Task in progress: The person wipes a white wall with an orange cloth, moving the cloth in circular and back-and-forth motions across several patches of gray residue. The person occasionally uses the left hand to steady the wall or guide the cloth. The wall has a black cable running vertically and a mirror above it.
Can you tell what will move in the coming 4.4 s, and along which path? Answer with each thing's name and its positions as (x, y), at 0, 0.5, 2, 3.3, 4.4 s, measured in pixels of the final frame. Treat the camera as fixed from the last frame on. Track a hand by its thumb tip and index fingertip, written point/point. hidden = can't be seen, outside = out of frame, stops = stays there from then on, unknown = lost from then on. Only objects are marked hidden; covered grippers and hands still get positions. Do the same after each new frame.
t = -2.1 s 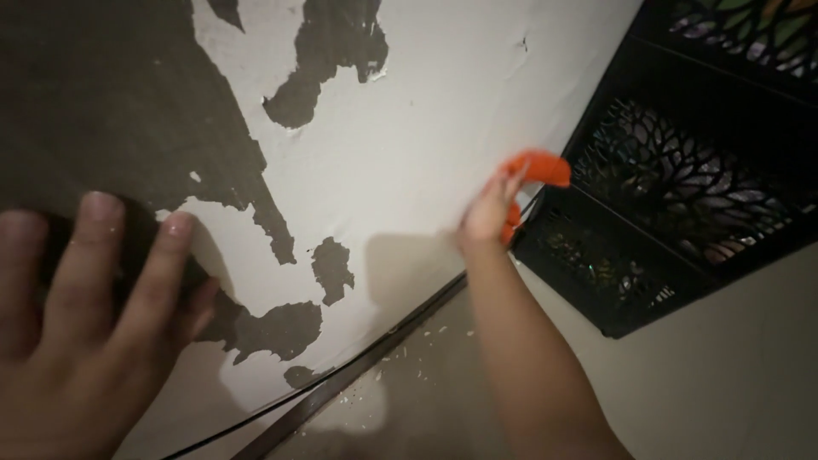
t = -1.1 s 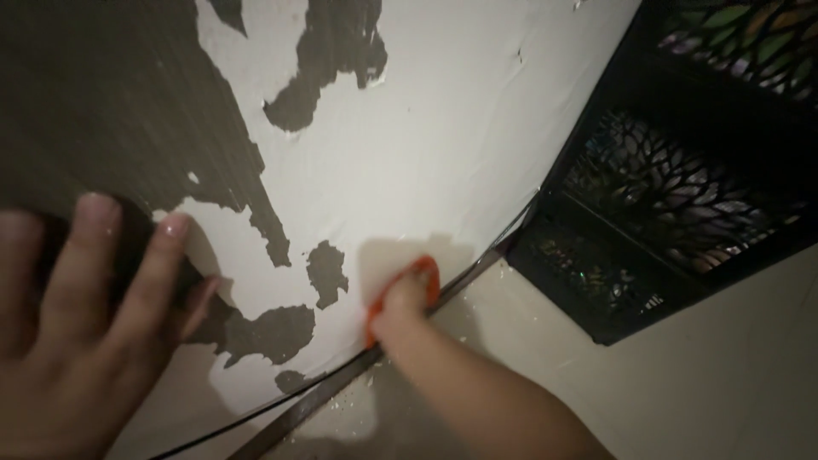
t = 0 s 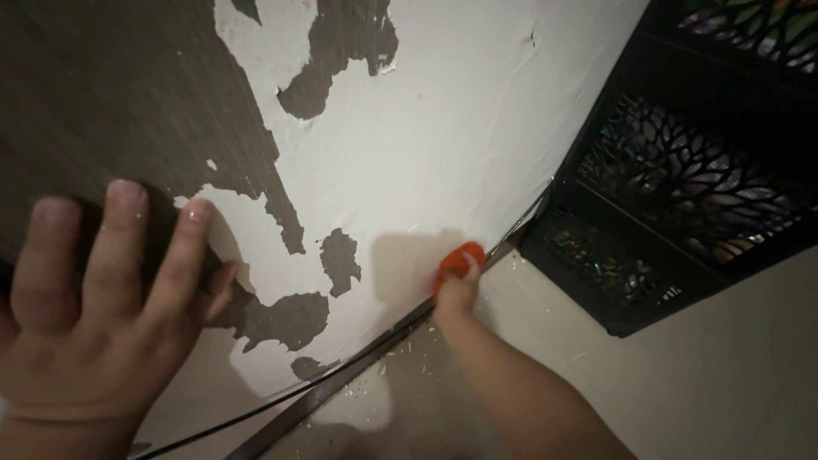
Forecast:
orange cloth: (459, 266) (463, 265) (503, 196) (556, 155) (414, 288)
left hand: (228, 277)/(191, 216) (227, 276)/(190, 220) (220, 284)/(185, 224) (244, 271)/(224, 213) (203, 263)/(202, 200)
right hand: (451, 271)/(471, 251) (462, 261)/(477, 242) (504, 177)/(524, 170) (531, 152)/(547, 141) (422, 265)/(417, 276)

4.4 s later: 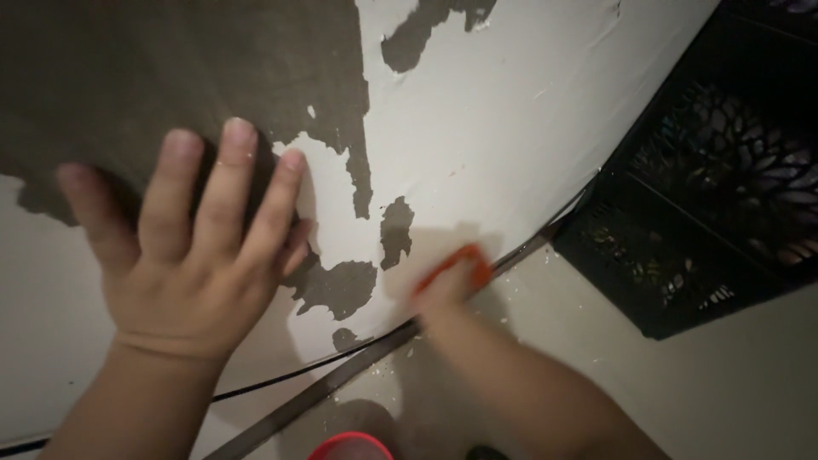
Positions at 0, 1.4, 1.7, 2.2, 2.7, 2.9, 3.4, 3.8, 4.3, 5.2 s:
orange cloth: (456, 271) (488, 165) (490, 235) (468, 238) (501, 193) (479, 229) (537, 180) (386, 246) (387, 252) (398, 241)
left hand: (279, 227)/(282, 162) (281, 218)/(278, 154) (289, 213)/(281, 152) (295, 213)/(294, 155) (297, 210)/(293, 149) (294, 212)/(287, 150) (297, 215)/(299, 154) (296, 232)/(294, 173) (171, 280)/(103, 225) (153, 273)/(90, 218)
right hand: (466, 248)/(461, 260) (442, 184)/(453, 143) (482, 222)/(504, 198) (459, 215)/(476, 187) (464, 212)/(476, 182) (460, 221)/(472, 197) (511, 174)/(547, 131) (375, 227)/(380, 200) (369, 240)/(365, 228) (383, 243)/(374, 234)

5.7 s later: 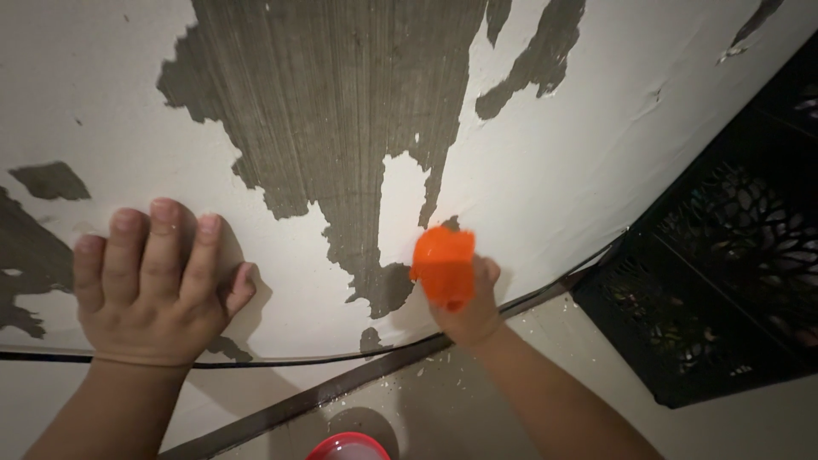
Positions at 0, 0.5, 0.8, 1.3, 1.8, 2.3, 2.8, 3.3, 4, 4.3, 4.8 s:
orange cloth: (444, 264) (450, 242) (442, 253) (454, 252) (455, 253) (449, 282) (459, 220) (438, 273) (428, 279) (424, 280) (426, 273)
right hand: (434, 272)/(430, 255) (433, 264)/(432, 247) (427, 273)/(434, 251) (432, 270)/(429, 249) (436, 274)/(434, 249) (461, 269)/(456, 247) (463, 235)/(455, 226) (442, 230)/(444, 215) (428, 232)/(431, 226) stops

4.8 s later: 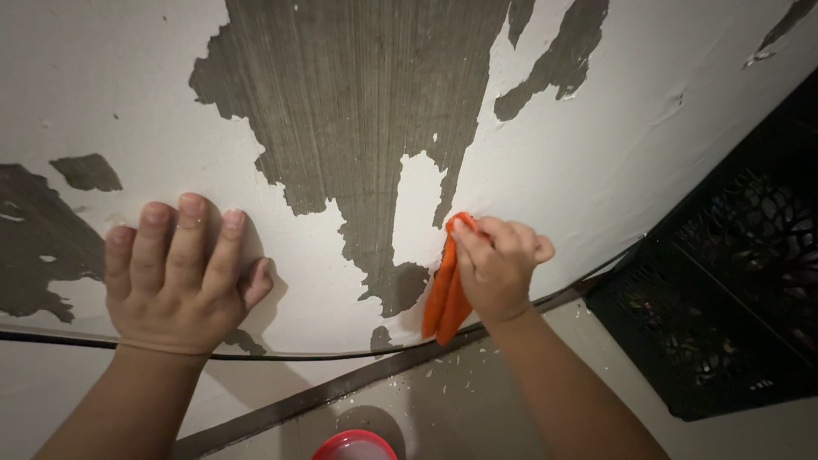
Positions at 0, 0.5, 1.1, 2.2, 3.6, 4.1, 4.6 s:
orange cloth: (447, 281) (447, 282) (447, 284) (461, 155) (557, 39) (498, 55) (275, 152)
left hand: (263, 261)/(238, 209) (262, 263)/(238, 212) (262, 263)/(238, 211) (255, 258)/(233, 208) (244, 252)/(231, 208) (215, 278)/(191, 203) outside
right hand: (453, 236)/(453, 231) (455, 236)/(453, 234) (457, 236)/(455, 233) (475, 168)/(498, 130) (518, 50)/(587, 0) (475, 22)/outside (262, 107)/(264, 79)

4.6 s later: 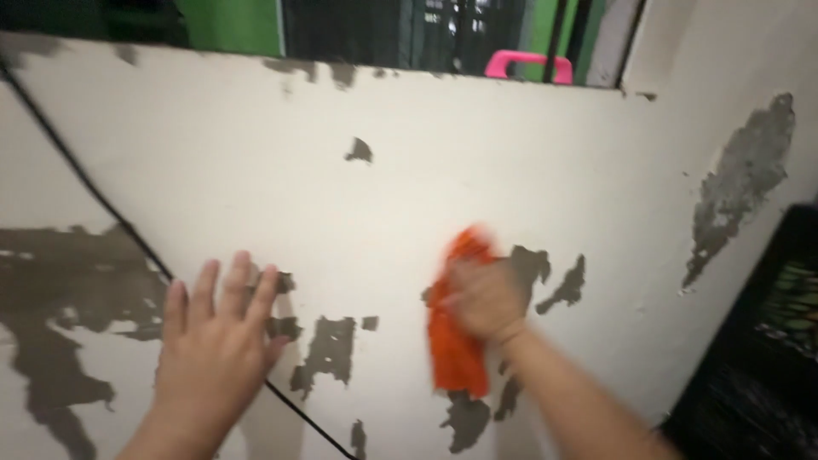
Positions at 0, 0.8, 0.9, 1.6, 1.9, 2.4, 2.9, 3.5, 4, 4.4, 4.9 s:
orange cloth: (456, 313) (344, 346) (401, 278) (323, 392) (251, 300) (255, 303) (325, 342) (365, 400) (364, 342) (291, 440) outside
left hand: (286, 334)/(274, 267) (175, 417)/(161, 333) outside/(107, 406) outside/(31, 455) outside/(42, 458) outside/(53, 458) outside/(50, 457) outside/(60, 458) outside/(89, 456) outside/(88, 452) outside/(99, 459)
right hand: (454, 288)/(454, 274) (341, 330)/(338, 298) (391, 267)/(400, 228) (315, 399)/(302, 381) (225, 318)/(229, 274) (231, 310)/(221, 267) (332, 329)/(317, 309) (368, 404)/(355, 390) (351, 339)/(359, 302) outside/(270, 456) outside

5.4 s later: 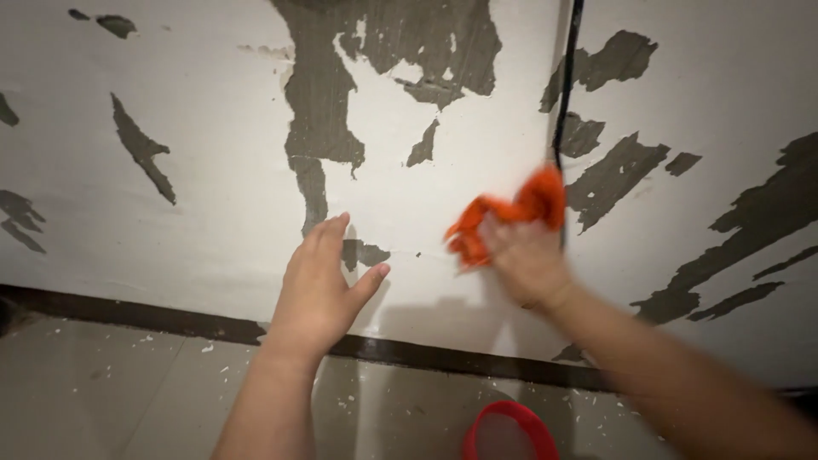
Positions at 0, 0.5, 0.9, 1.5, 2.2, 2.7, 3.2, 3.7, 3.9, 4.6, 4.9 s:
orange cloth: (509, 217) (427, 300) (420, 343) (331, 320) (368, 320) (316, 170) (225, 99) (311, 296) (259, 240) (218, 210) (114, 111)
left hand: (383, 271)/(341, 217) (299, 304)/(265, 275) (293, 314)/(264, 289) (287, 324)/(259, 302) (295, 324)/(267, 299) (287, 287)/(257, 257) (233, 277)/(208, 265) (200, 286)/(186, 282) (240, 274)/(261, 286) (271, 205)/(202, 198) (162, 138)/(95, 97)
right hand: (500, 257)/(477, 230) (441, 322)/(421, 316) (421, 349)/(403, 341) (328, 322)/(314, 309) (384, 335)/(363, 325) (319, 220)/(290, 173) (241, 160)/(203, 127) (324, 314)/(310, 307) (273, 276)/(247, 265) (301, 229)/(275, 218) (323, 184)/(321, 143)

